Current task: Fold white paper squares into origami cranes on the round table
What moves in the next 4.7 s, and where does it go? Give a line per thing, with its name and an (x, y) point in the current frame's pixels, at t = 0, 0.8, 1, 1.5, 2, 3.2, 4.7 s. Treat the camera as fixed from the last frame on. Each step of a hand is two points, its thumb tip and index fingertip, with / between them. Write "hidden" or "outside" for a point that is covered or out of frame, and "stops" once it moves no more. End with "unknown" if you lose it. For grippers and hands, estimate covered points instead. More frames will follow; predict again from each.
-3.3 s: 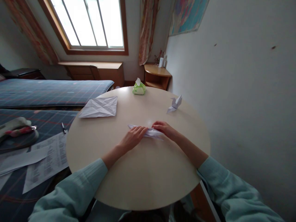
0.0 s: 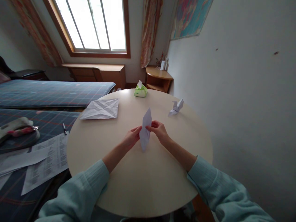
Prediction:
white folded origami paper: (145, 129) (141, 130) (142, 131) (143, 131) (144, 126) (144, 123) (144, 127)
left hand: (143, 127)/(146, 128) (141, 128)/(136, 129) (142, 128)/(137, 129) (143, 130)/(139, 130) (145, 128)/(142, 128) (143, 124)/(143, 125) (143, 125)/(145, 123)
right hand: (145, 127)/(149, 125) (143, 128)/(147, 129) (143, 128)/(146, 129) (145, 129)/(149, 132) (146, 126)/(148, 131) (145, 125)/(146, 127) (146, 127)/(145, 128)

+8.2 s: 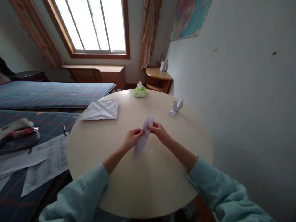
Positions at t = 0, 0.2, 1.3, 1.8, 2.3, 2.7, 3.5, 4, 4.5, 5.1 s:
white folded origami paper: (144, 135) (143, 133) (145, 132) (147, 136) (146, 137) (146, 137) (143, 135) (139, 130) (136, 129) (148, 143)
left hand: (147, 133)/(146, 136) (145, 130)/(145, 132) (145, 128)/(148, 131) (142, 126)/(144, 126) (142, 128)/(144, 127) (140, 125)/(142, 128) (143, 127)/(143, 130) (139, 125)/(139, 126) (137, 124)/(137, 124) (151, 137)/(151, 138)
right hand: (146, 127)/(145, 126) (145, 128)/(145, 127) (144, 130)/(143, 131) (144, 134)/(142, 133) (142, 136)/(140, 135) (141, 136)/(140, 135) (140, 135)/(140, 136) (138, 138)/(138, 141) (140, 135)/(139, 145) (148, 124)/(151, 131)

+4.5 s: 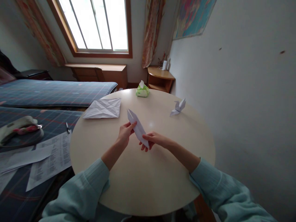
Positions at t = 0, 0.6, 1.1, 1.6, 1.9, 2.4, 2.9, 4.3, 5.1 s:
white folded origami paper: (138, 128) (150, 141) (146, 131) (148, 131) (145, 131) (145, 130) (145, 132) (152, 121) (150, 121)
left hand: (139, 123)/(139, 123) (153, 136)/(153, 137) (145, 127)/(145, 121) (144, 135)/(146, 127) (143, 127)/(141, 130) (144, 126)/(142, 128) (145, 128)/(141, 125) (144, 127)/(142, 121) (144, 130)/(144, 131)
right hand: (142, 134)/(141, 144) (150, 123)/(153, 130) (148, 128)/(153, 125) (150, 126)/(149, 124) (150, 126)/(148, 126) (147, 128)/(149, 128) (146, 130)/(148, 128) (151, 122)/(151, 124) (148, 126)/(147, 127)

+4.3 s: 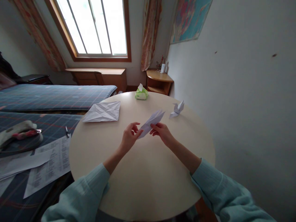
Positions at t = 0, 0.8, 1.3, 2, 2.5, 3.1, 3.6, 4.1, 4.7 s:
white folded origami paper: (151, 124) (149, 124) (149, 124) (145, 123) (143, 126) (146, 132) (148, 138) (144, 126) (144, 124)
left hand: (143, 130)/(141, 124) (144, 133)/(144, 134) (144, 131)/(144, 127) (145, 132)/(143, 132) (147, 134)/(146, 133) (147, 135)/(148, 138) (149, 138)/(147, 143) (145, 132)/(145, 134) (145, 133)/(144, 135)
right hand: (150, 125)/(150, 127) (147, 129)/(146, 130) (148, 129)/(148, 128) (147, 130)/(148, 129) (145, 133)/(147, 128) (145, 133)/(147, 132) (146, 130)/(147, 131) (145, 132)/(147, 134) (146, 133)/(147, 132)

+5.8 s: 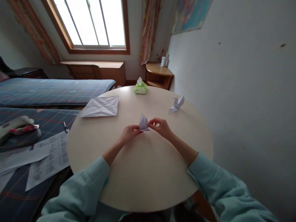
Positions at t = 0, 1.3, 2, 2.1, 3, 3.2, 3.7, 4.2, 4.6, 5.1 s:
white folded origami paper: (144, 123) (146, 125) (144, 127) (144, 127) (144, 128) (145, 127) (146, 126) (145, 128) (147, 128) (146, 132)
left hand: (143, 131)/(143, 126) (140, 126)/(140, 127) (143, 128)/(141, 131) (142, 128)/(140, 131) (140, 127)/(138, 129) (140, 128)/(139, 129) (142, 128)/(141, 128) (140, 127)/(139, 127) (144, 131)/(143, 129) (144, 133)/(143, 133)
right hand: (147, 124)/(148, 125) (149, 124)/(150, 127) (145, 127)/(148, 129) (146, 127)/(149, 129) (149, 128)/(150, 129) (150, 128)/(151, 129) (148, 128)/(150, 130) (149, 128)/(150, 128) (147, 129)/(146, 129) (146, 133)/(146, 134)

